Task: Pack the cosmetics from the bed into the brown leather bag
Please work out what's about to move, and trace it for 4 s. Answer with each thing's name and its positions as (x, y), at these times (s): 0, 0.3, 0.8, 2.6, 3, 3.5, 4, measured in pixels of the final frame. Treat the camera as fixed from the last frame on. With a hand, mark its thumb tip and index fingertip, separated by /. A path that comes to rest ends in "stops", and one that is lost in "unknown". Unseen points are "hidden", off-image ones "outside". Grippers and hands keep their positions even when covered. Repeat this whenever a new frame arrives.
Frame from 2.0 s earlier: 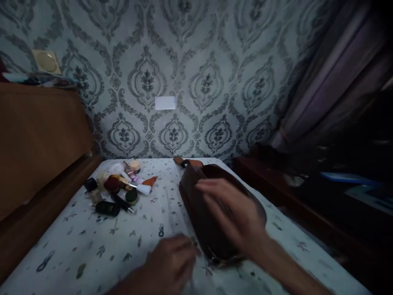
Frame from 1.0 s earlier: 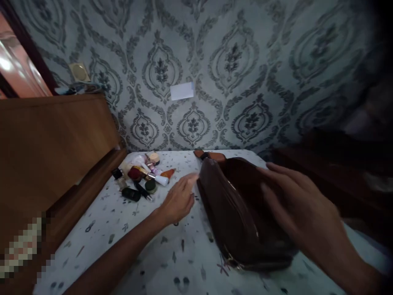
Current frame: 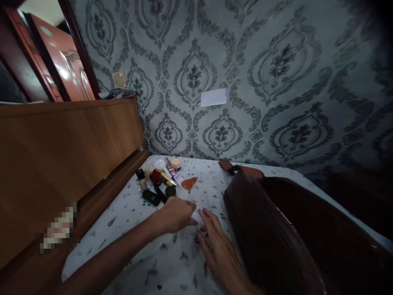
white bottle with silver pump: (196, 216) (186, 199) (180, 202) stops
round clear jar with pink lid: (160, 164) (160, 164) hidden hidden (196, 226) hidden hidden
square gold and black compact: hidden hidden hidden (176, 147) (195, 156) (195, 202) (202, 214)
left hand: (194, 220)/(190, 209) (184, 205)/(182, 199) (170, 161)/(168, 158) (177, 147)/(174, 145) (189, 148)/(194, 162) (183, 194)/(204, 208) (192, 217)/(199, 211)
right hand: (204, 232)/(199, 211) (192, 228)/(187, 210) (193, 236)/(187, 217) unknown

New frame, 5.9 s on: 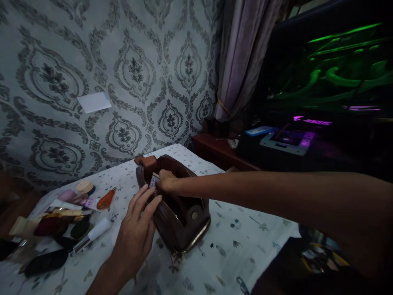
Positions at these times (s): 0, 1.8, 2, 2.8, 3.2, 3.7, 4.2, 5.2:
round clear jar with pink lid: hidden (121, 241) (119, 234) (110, 242) (99, 240) (97, 243) (92, 238) (157, 170)
left hand: (148, 214)/(162, 198) (113, 226)/(116, 207) (116, 241)/(111, 227) (113, 244)/(114, 226) (87, 240)/(106, 225) (85, 241)/(107, 228) (81, 237)/(113, 230) (142, 210)/(154, 198)

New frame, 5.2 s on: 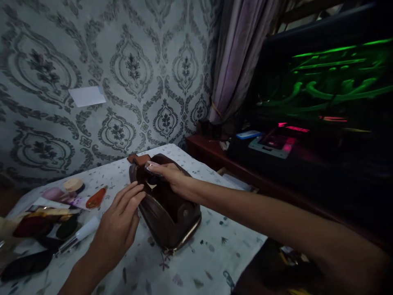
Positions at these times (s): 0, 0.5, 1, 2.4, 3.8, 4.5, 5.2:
red jar with gold lid: (34, 226) (34, 226) (34, 226) (34, 226) (65, 226) (91, 240) (94, 239)
left hand: (136, 207)/(147, 195) (134, 209)/(146, 196) (133, 211)/(146, 196) (126, 224)/(134, 198) (70, 226)/(65, 220) (90, 250)/(94, 229) (77, 180)/(71, 177)

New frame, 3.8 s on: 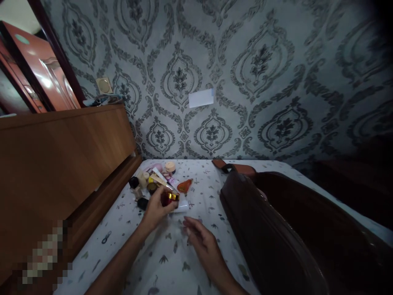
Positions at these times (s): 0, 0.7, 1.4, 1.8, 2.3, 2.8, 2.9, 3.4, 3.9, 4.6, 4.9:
red jar with gold lid: (170, 197) (182, 221) (183, 221) (184, 221) (183, 221) (183, 221) (183, 221) (183, 221) (182, 221) (182, 221) (178, 220)
peach jar with blue lid: (170, 168) (170, 168) (171, 167) (172, 165) (175, 181) (188, 212) (191, 214) (207, 213) (199, 228) hidden hidden
left hand: (174, 200)/(172, 193) (183, 230)/(188, 214) (174, 165)/(170, 161) (174, 163)/(171, 160) (173, 183)/(171, 174) (177, 208)/(186, 210) (178, 208)/(191, 216) (169, 198)/(171, 201) (183, 232)/(182, 212) (178, 234)/(180, 209) (175, 234)/(174, 206)
right hand: (187, 227)/(182, 219) (191, 227)/(187, 213) (197, 227)/(190, 215) (196, 227)/(189, 215) (195, 220)/(193, 211) (189, 219)/(193, 195) (189, 221)/(194, 196) (208, 215)/(209, 203) (197, 237)/(200, 217) (188, 232)/(183, 216) (184, 229)/(178, 213)

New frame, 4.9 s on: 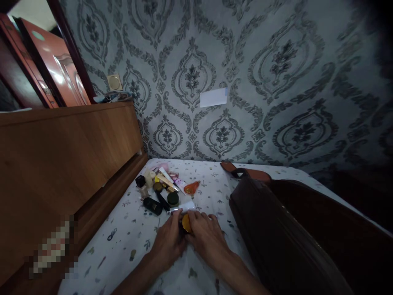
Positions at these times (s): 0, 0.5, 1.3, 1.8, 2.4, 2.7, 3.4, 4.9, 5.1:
red jar with gold lid: (186, 224) (195, 222) (331, 210) (297, 231) (280, 232) (281, 231) (282, 230) hidden (309, 244)
peach jar with blue lid: hidden hidden (219, 237) (219, 237) (219, 237) (219, 237) (219, 237) (204, 239) (216, 244)
left hand: (183, 238)/(183, 209) (185, 233)/(182, 212) (296, 267)/(356, 278) (287, 269)/(356, 283) (284, 269)/(342, 279) (287, 268)/(338, 276) (270, 262)/(337, 273) (207, 253)/(198, 219) (207, 269)/(205, 225)
right hand: (193, 233)/(186, 216) (193, 237)/(193, 215) (331, 219)/(328, 194) (298, 247)/(294, 228) (279, 237)/(282, 233) unknown

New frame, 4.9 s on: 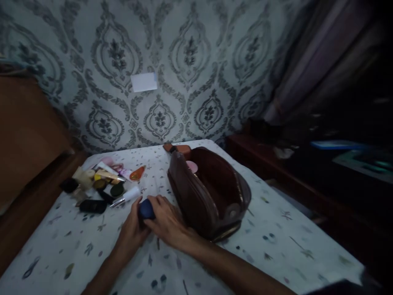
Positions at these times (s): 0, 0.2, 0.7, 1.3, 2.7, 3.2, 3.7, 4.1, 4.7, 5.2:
peach jar with blue lid: (146, 211) (151, 209) (207, 165) (199, 168) (201, 172) (201, 172) hidden hidden hidden hidden
cream tube with metallic cap: (109, 175) (109, 175) (109, 175) (109, 175) (109, 175) (109, 175) (109, 175) (109, 175) (114, 166) (119, 155)
left hand: (151, 220)/(142, 197) (150, 232)/(146, 199) (181, 205)/(197, 191) (193, 207)/(215, 201) (192, 210)/(215, 201) (194, 213)/(212, 199) (168, 227)/(173, 216) (166, 230)/(168, 222) (171, 226)/(169, 222) (167, 230)/(167, 224)
right hand: (148, 221)/(146, 203) (147, 221)/(148, 200) (209, 165)/(206, 147) (198, 178)/(200, 165) unknown

